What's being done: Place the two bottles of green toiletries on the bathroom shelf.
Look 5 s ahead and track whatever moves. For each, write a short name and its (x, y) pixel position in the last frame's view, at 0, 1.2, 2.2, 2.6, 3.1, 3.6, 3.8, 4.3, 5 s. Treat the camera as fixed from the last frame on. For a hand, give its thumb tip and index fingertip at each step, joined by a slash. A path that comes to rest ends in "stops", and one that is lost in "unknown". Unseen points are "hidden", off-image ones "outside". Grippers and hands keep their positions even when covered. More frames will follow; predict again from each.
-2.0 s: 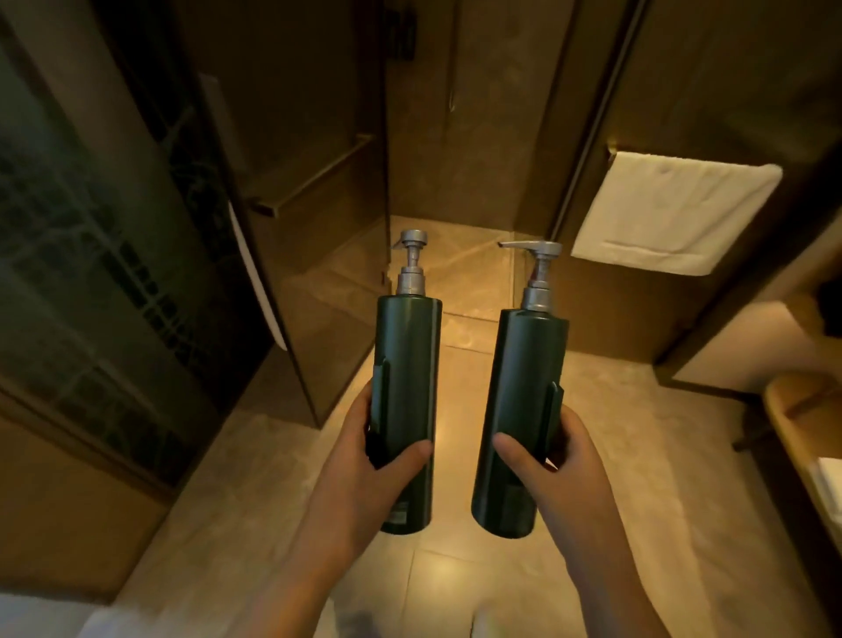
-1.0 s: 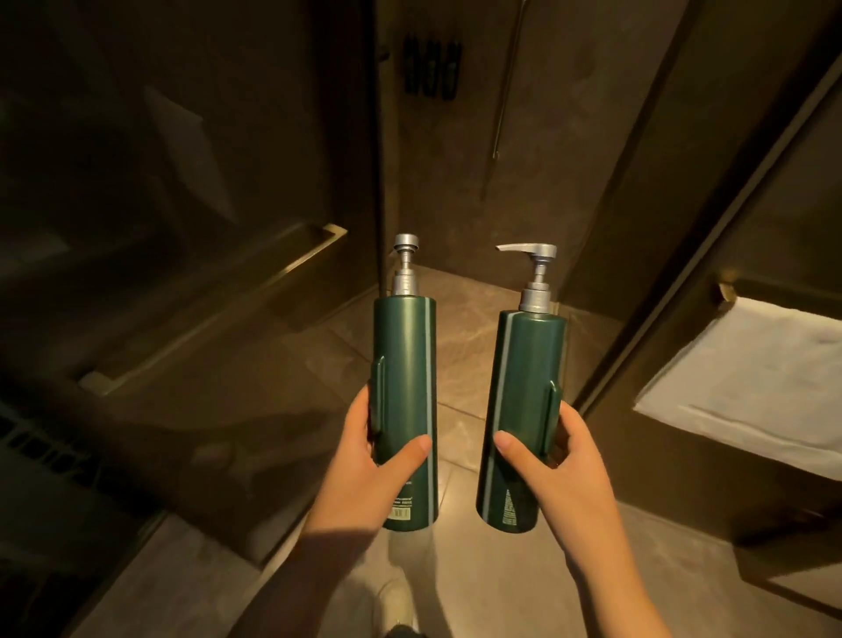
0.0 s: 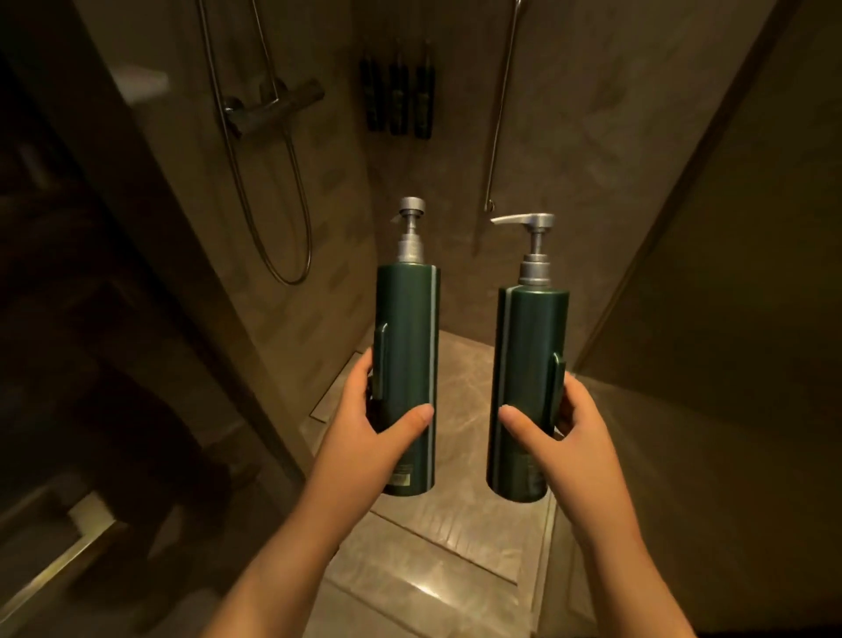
tall green pump bottle: (407, 363) (268, 86) outside outside outside outside outside outside outside
tall green pump bottle: (529, 376) (326, 82) outside outside outside outside outside outside outside
left hand: (428, 411)/(385, 339) (294, 115)/(248, 80) outside (57, 22)/outside (70, 33)/outside (83, 70)/(32, 19) (80, 65)/(16, 21) (55, 55)/outside (143, 97)/(88, 69)
right hand: (502, 411)/(537, 358) (326, 101)/(329, 80) outside outside (103, 24)/outside (116, 66)/(79, 29) (102, 68)/(58, 24) (76, 68)/(27, 26) (166, 102)/(126, 75)

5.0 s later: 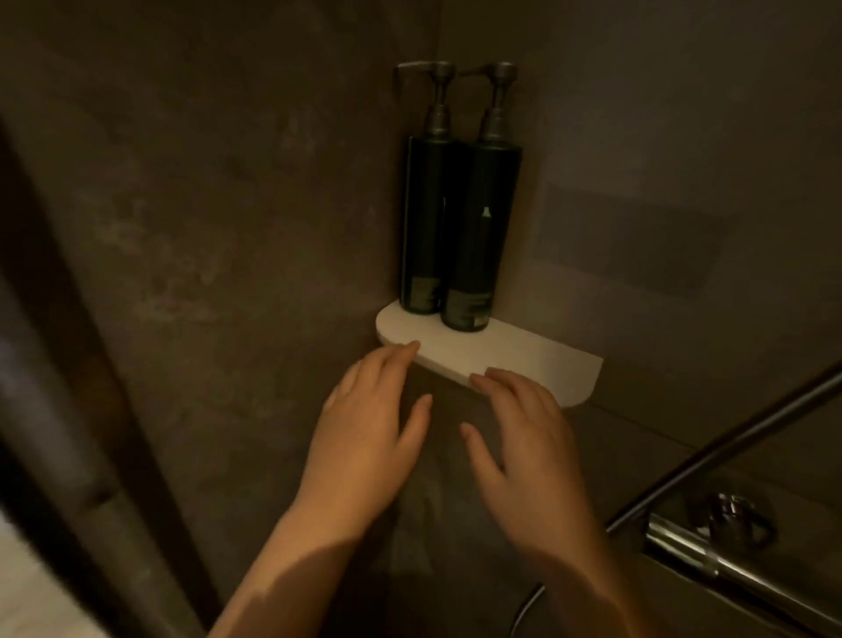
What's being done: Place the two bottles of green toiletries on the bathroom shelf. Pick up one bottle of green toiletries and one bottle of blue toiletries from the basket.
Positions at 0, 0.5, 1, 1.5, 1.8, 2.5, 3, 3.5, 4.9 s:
left hand: (432, 395)/(419, 335) outside outside unknown
right hand: (459, 422)/(464, 365) outside/(361, 592) outside outside outside outside outside outside outside

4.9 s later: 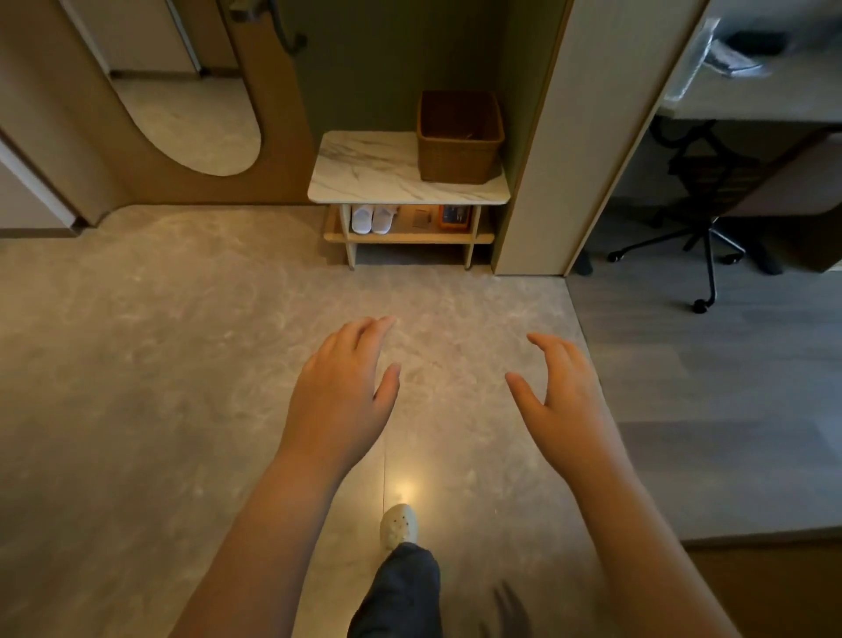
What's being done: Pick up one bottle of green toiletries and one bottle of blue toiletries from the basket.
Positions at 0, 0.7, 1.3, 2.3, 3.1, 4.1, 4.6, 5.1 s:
left hand: (396, 362)/(391, 317) (394, 160)/(393, 139) (437, 73)/(436, 55) (445, 43)/(444, 34) (459, 92)/(453, 83) (472, 152)/(463, 136) (472, 153)/(462, 136) (458, 152)/(447, 140)
right hand: (509, 368)/(527, 327) (460, 175)/(474, 154) (493, 73)/(505, 56) (478, 51)/(488, 44) (473, 90)/(480, 86) (472, 142)/(479, 136) (473, 145)/(481, 137) (471, 151)/(482, 143)

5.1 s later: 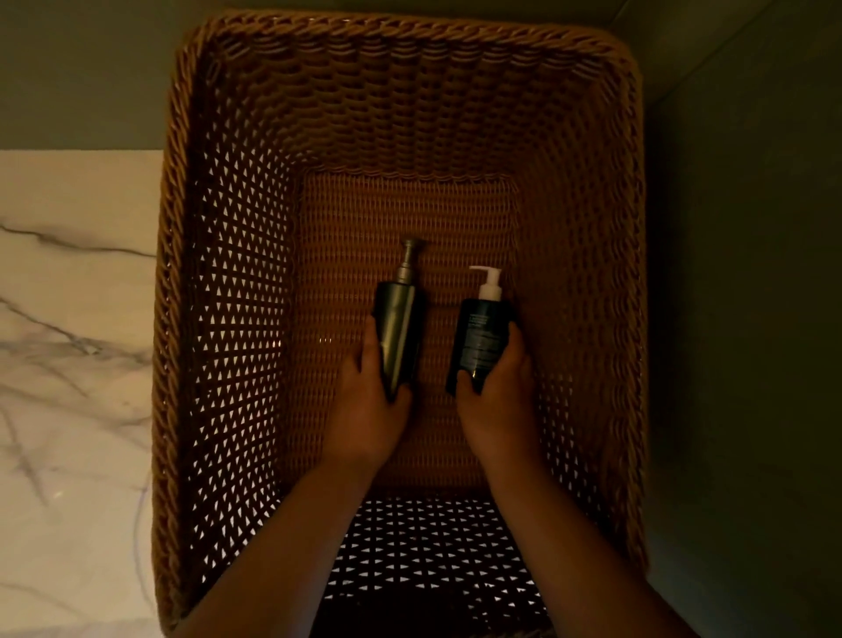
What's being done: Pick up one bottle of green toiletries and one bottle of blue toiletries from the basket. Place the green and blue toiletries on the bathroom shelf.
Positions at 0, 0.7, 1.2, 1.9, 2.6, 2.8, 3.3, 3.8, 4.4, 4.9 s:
tall green pump bottle: (396, 342) (406, 359) (357, 408) hidden hidden hidden hidden hidden hidden hidden
blue bottle with white pump: (479, 341) (467, 348) (482, 364) hidden hidden hidden hidden hidden hidden hidden
left hand: (409, 378)/(366, 312) (414, 398)/(373, 324) (401, 462)/(273, 319) unknown
right hand: (461, 370)/(510, 318) (446, 365)/(498, 307) (436, 423)/(520, 276) unknown

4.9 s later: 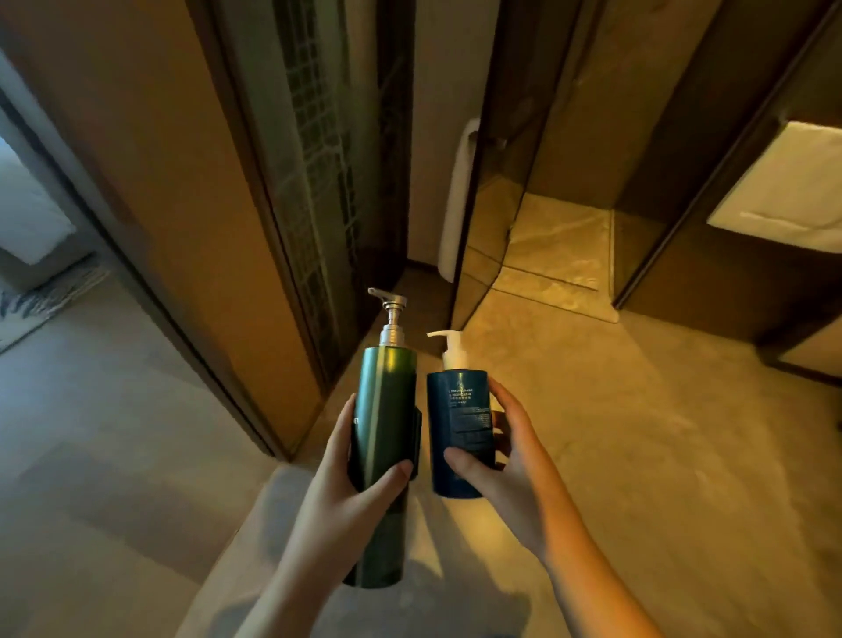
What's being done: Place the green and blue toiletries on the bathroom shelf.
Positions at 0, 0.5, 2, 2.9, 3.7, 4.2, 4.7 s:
tall green pump bottle: (383, 451) (598, 323) (658, 152) (681, 89) (630, 53) (602, 40) (599, 15)
blue bottle with white pump: (460, 425) (656, 322) (702, 144) (708, 88) (653, 47) (619, 35) (614, 7)
left hand: (413, 472)/(361, 388) (620, 339)/(586, 282) (668, 158)/(655, 130) (688, 94)/(672, 70) (636, 56)/(622, 39) (608, 43)/(593, 26) (605, 18)/(589, 2)
right hand: (436, 451)/(478, 375) (649, 329)/(679, 295) (691, 152)/(723, 129) (703, 96)/(722, 75) (649, 50)/(664, 37) (618, 39)/(626, 26) (615, 10)/outside

